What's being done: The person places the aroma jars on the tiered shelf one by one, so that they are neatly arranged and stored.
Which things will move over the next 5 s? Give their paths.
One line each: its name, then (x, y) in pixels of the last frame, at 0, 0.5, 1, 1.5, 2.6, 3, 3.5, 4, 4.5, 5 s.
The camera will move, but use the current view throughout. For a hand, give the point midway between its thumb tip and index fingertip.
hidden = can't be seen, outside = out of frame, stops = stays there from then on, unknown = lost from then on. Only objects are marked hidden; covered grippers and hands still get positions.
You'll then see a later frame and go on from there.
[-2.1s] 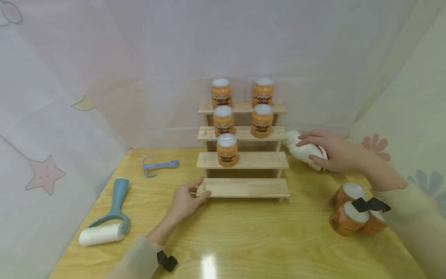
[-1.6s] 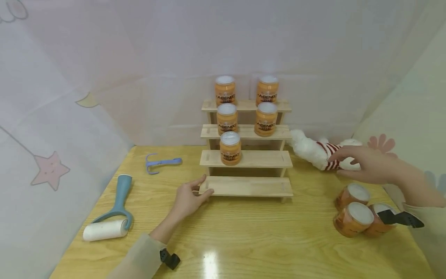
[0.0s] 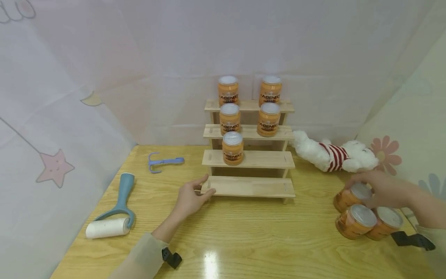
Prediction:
orange aroma jar: (352, 197) (344, 176) (318, 158) (291, 151) (272, 152) (270, 152) (272, 147) stops
right hand: (346, 197) (339, 173) (311, 156) (284, 146) (263, 143) (261, 145) (238, 159) (288, 162) (329, 192) (341, 220)

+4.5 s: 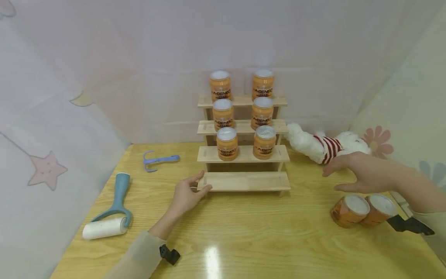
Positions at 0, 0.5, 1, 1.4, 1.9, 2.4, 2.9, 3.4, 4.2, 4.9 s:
orange aroma jar: (350, 211) (348, 211) (344, 209) (326, 189) (283, 170) (246, 168) (229, 174) (225, 173) stops
right hand: (322, 185) (335, 211) (335, 206) (314, 185) (275, 165) (235, 164) (218, 168) (214, 170) (264, 144) (335, 170)

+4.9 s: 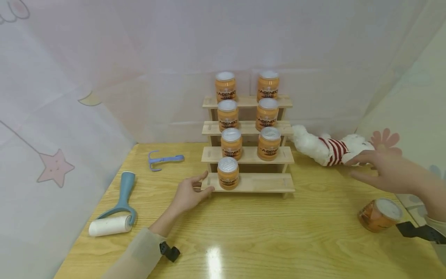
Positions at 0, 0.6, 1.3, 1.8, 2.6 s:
orange aroma jar: (380, 215) (376, 214) (362, 213) (319, 191) (277, 173)
right hand: (341, 172) (372, 209) (360, 206) (322, 183) (271, 166)

